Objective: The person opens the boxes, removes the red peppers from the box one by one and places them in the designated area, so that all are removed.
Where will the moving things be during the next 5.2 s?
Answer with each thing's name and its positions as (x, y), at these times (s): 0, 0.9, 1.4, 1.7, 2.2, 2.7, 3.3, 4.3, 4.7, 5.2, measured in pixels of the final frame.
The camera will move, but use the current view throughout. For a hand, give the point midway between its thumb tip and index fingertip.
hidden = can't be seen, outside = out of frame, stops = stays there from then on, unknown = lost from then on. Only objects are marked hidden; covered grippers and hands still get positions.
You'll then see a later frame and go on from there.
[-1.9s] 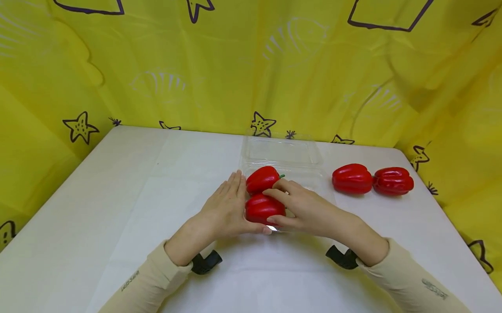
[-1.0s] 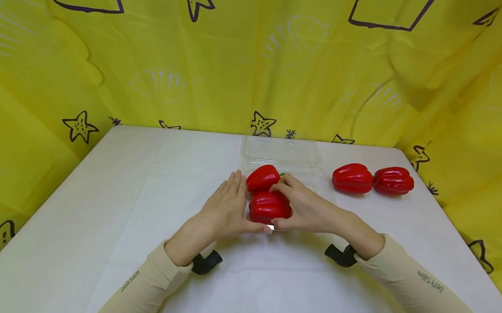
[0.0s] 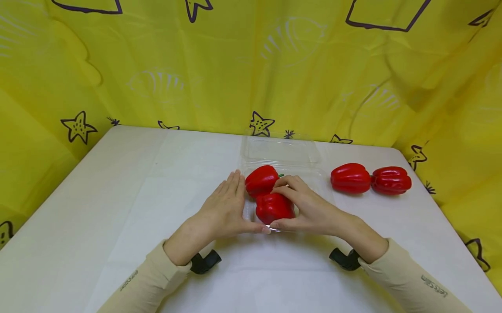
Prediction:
red bell pepper: (275, 209) (286, 202) (298, 200) (306, 197) (320, 193) (333, 192) (347, 188) (361, 197) (362, 201) (359, 205)
right hand: (274, 213) (283, 203) (296, 198) (305, 196) (320, 191) (333, 189) (345, 189) (359, 200) (358, 203) (353, 206)

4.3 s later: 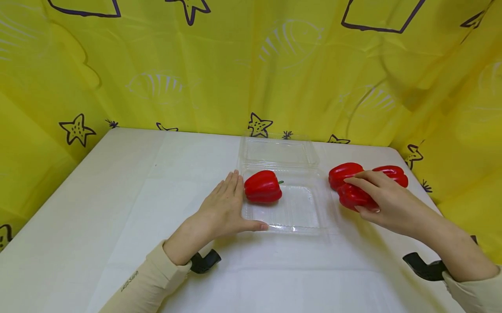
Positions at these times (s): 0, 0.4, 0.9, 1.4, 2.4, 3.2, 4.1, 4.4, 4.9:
right hand: (356, 199) (356, 202) (351, 205) (351, 203) (330, 189) (296, 188) (267, 193) (261, 192) (261, 192)

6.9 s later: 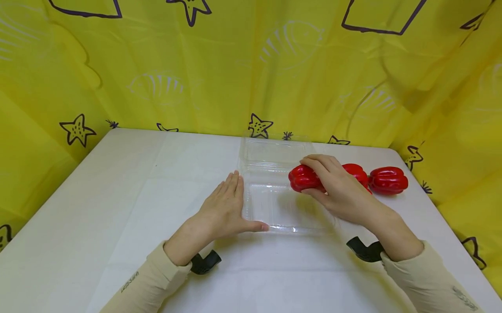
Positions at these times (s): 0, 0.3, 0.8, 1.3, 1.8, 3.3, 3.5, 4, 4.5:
red bell pepper: (307, 178) (317, 178) (331, 177) (345, 177) (360, 179) (395, 184) (400, 188) (399, 197) (396, 204)
right hand: (307, 179) (317, 177) (332, 178) (346, 178) (360, 179) (398, 188) (403, 191) (398, 197) (394, 203)

